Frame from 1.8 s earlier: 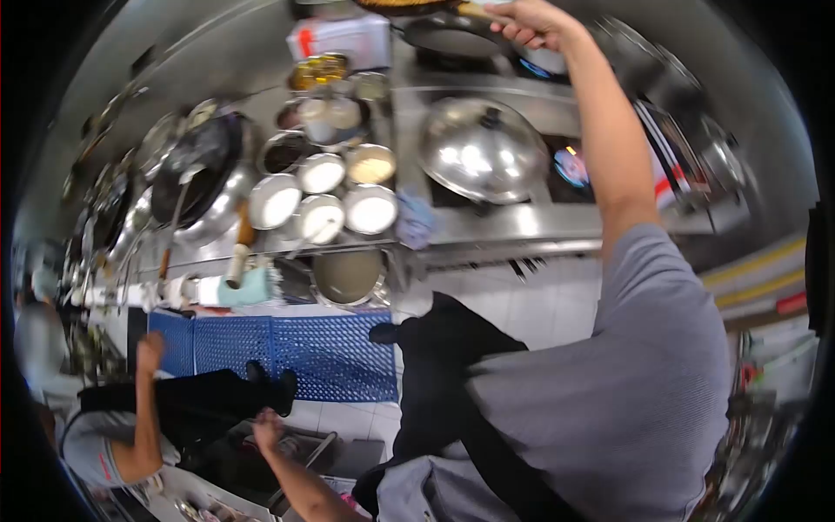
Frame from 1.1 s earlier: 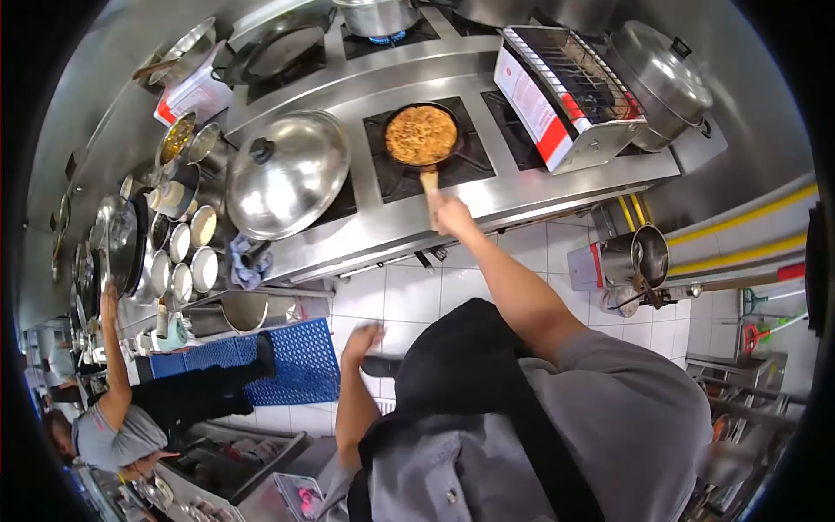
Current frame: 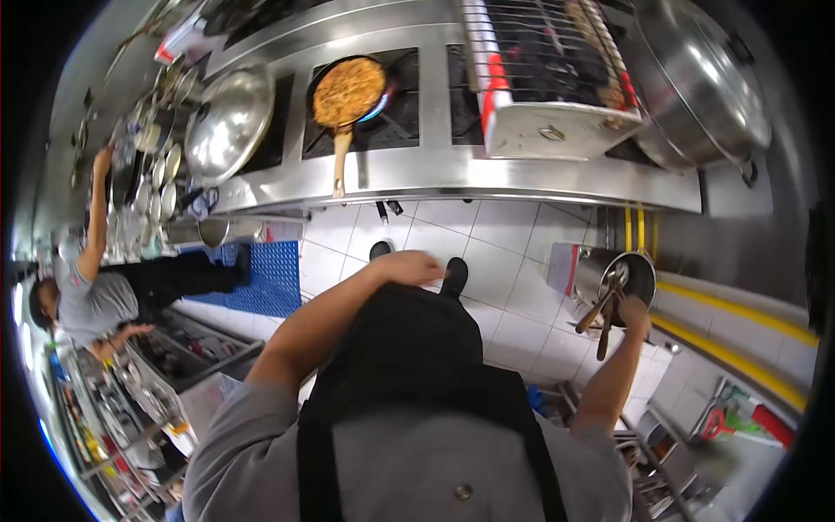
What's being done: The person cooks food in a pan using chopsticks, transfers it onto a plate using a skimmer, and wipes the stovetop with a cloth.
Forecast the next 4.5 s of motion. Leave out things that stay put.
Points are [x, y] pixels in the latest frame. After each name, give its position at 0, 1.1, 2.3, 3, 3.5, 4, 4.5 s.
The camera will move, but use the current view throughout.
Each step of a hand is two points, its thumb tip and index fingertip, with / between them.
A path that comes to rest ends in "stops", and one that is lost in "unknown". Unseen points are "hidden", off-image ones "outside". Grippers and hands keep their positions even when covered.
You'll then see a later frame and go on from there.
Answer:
long wooden chopstick: hidden [263, 131] [226, 144] [222, 163] [228, 158] [256, 134] [228, 161]
long wooden chopstick: hidden [354, 114] [362, 134] [397, 98] [399, 109] [380, 129] [373, 140]
left hand: [439, 287]/[436, 281] [255, 185]/[258, 178] [216, 155]/[226, 147] [220, 160]/[240, 147] [230, 156]/[248, 140] [252, 134]/[262, 124] [224, 161]/[233, 153]
right hand: [624, 305]/[624, 309] [352, 149]/[356, 143] [360, 142]/[349, 117] [385, 106]/[374, 101] [390, 119]/[380, 102] [378, 130]/[373, 109] [356, 135]/[350, 118]

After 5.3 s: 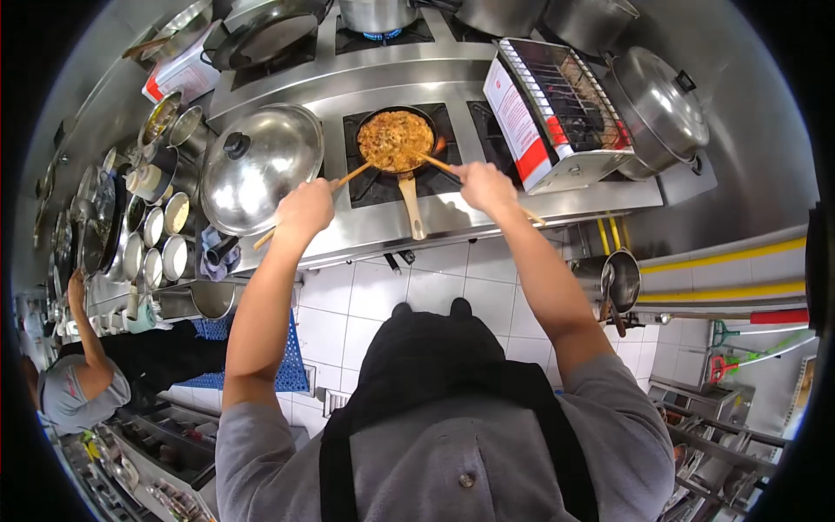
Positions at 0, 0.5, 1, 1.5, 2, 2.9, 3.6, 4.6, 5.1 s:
long wooden chopstick: [317, 198] [307, 192] [313, 185] [315, 192] [303, 190] [323, 177] [276, 273] [273, 371] [262, 365]
long wooden chopstick: [478, 184] [468, 179] [466, 176] [500, 171] [479, 177] [488, 161] [295, 318] [299, 404] [289, 406]
left hand: [325, 190]/[325, 187] [313, 184]/[306, 190] [318, 180]/[316, 180] [332, 178]/[322, 184] [311, 183]/[304, 187] [325, 179]/[330, 171] [314, 319]/[326, 328] [317, 415]/[326, 421] [310, 416]/[318, 423]
right hand: [476, 180]/[462, 167] [465, 176]/[462, 169] [463, 170]/[458, 165] [495, 166]/[491, 161] [472, 177]/[467, 173] [484, 158]/[481, 153] [398, 201]/[401, 213] [411, 199]/[413, 209] [405, 207]/[409, 217]

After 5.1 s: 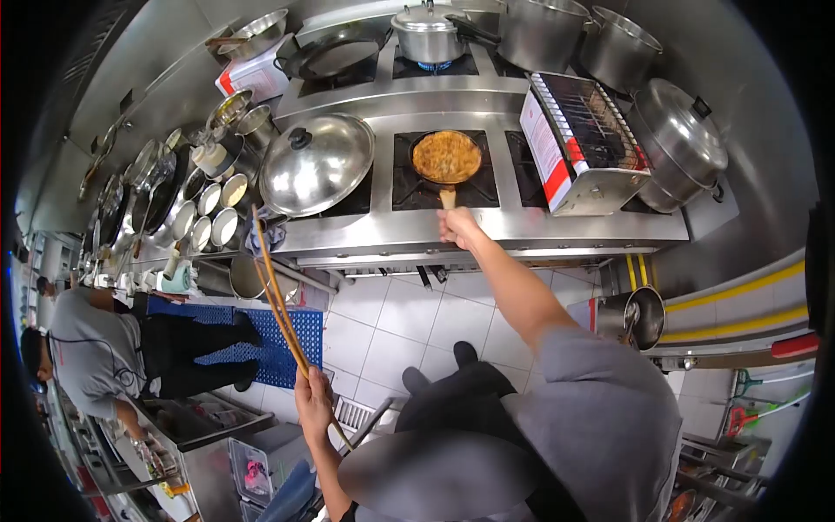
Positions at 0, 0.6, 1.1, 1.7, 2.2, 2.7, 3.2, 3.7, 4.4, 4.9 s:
small black frying pan with wooden handle: [446, 159] [451, 150] [451, 161] outside [443, 145] [452, 159] [451, 157] outside [452, 156] [450, 155]
round golden omelette: [446, 157] [445, 146] [452, 156] outside [443, 145] [452, 159] [451, 155] outside [452, 154] [450, 155]
long wooden chopstick: [283, 311] [304, 323] [309, 330] [297, 321] [335, 321] [346, 330] [345, 331] [328, 322] [400, 311] [589, 323]
long wooden chopstick: [298, 355] [313, 367] [317, 373] [296, 339] [334, 351] [344, 355] [343, 364] [327, 343] [394, 336] [572, 332]
left hand: [314, 368]/[320, 379] [325, 377]/[330, 387] [329, 381]/[334, 391] [313, 364]/[321, 372] [346, 372]/[351, 383] [357, 376]/[361, 387] [353, 378]/[358, 389] [341, 363]/[347, 375] [403, 347]/[404, 360] [592, 326]/[581, 333]
right hand: [438, 210]/[441, 219] [468, 200]/[472, 209] [452, 206]/[454, 219] [488, 22]/[500, 40] [473, 174]/[483, 195] [451, 206]/[453, 219] [463, 189]/[468, 209] [472, 17]/[485, 40] [464, 195]/[467, 213] [612, 360]/[609, 364]

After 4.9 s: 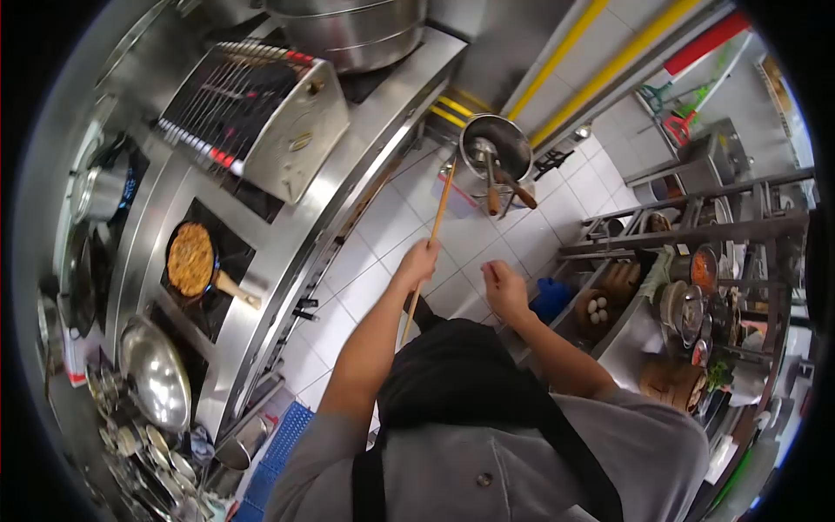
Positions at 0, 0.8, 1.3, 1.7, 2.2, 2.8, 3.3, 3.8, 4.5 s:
small black frying pan with wooden handle: [190, 261] [190, 261] [190, 261] [190, 261] [190, 261] [190, 261] [190, 261] [187, 264] [89, 280]
round golden omelette: [190, 260] [190, 260] [190, 260] [190, 260] [190, 260] [190, 260] [190, 260] [192, 255] [101, 250]
wire skimmer with wooden handle: [47, 369] [47, 369] [47, 369] [47, 369] [47, 362] hidden hidden hidden [68, 360]
left hand: [437, 242]/[435, 257] [263, 329]/[266, 323] [293, 326]/[300, 324] unknown
right hand: [483, 268]/[485, 270] [393, 316]/[398, 311] [250, 309]/[252, 302] [257, 287]/[264, 279] [273, 398]/[285, 395] [269, 333]/[276, 326] [271, 323]/[274, 318] [236, 301]/[249, 292] [103, 336]/[116, 347]

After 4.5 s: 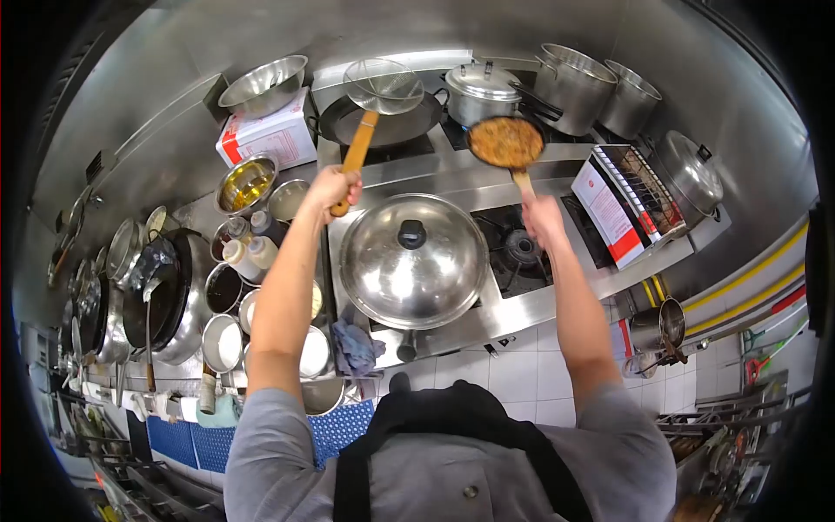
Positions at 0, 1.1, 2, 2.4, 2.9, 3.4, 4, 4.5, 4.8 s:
small black frying pan with wooden handle: [506, 142] [414, 49] [542, 238] stops
round golden omelette: [506, 142] [368, 84] [539, 225] [546, 226] stops
wire skimmer with wooden handle: [368, 123] [355, 124] [529, 270] [547, 291] stops
left hand: [360, 175]/[357, 180] [327, 174]/[328, 176] [547, 347]/[544, 351] [522, 372]/[522, 379] [457, 423]/[453, 417] outside outside outside outside
right hand: [522, 188]/[526, 209] [419, 98]/[430, 99] [552, 291]/[544, 305] [583, 361]/[568, 365] [493, 498]/[484, 499] outside outside outside outside

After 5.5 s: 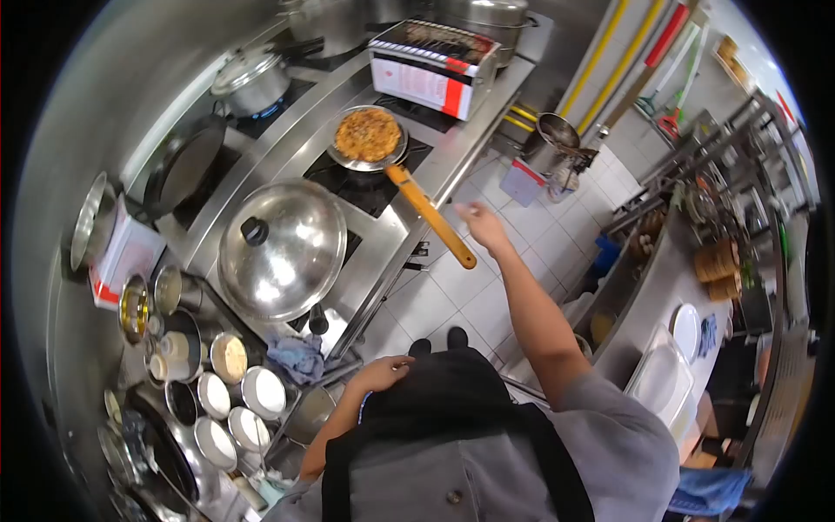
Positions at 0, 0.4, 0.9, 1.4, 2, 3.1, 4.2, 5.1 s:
small black frying pan with wooden handle: [368, 147] [368, 147] [368, 147] [368, 147] [391, 147] [410, 150] [424, 137] [372, 150]
round golden omelette: [367, 134] [378, 146] [375, 141] [573, 100] [721, 339] [711, 340] [708, 307] hidden
wire skimmer with wooden handle: [402, 181] [391, 182] [395, 184] [542, 152] [694, 360] [699, 368] [654, 218] [81, 351]
left hand: [408, 371]/[412, 362] [385, 375]/[386, 370] [409, 316]/[414, 322] [426, 217]/[436, 224] [415, 203]/[428, 207] [414, 203]/[428, 207] [586, 283]/[585, 283] [84, 372]/[81, 371]
right hand: [461, 208]/[465, 211] [399, 216]/[400, 223] [413, 205]/[411, 209] [608, 235]/[594, 233] [685, 364]/[679, 369] [691, 378]/[688, 378] [640, 251]/[631, 253] [417, 209]/[426, 212]

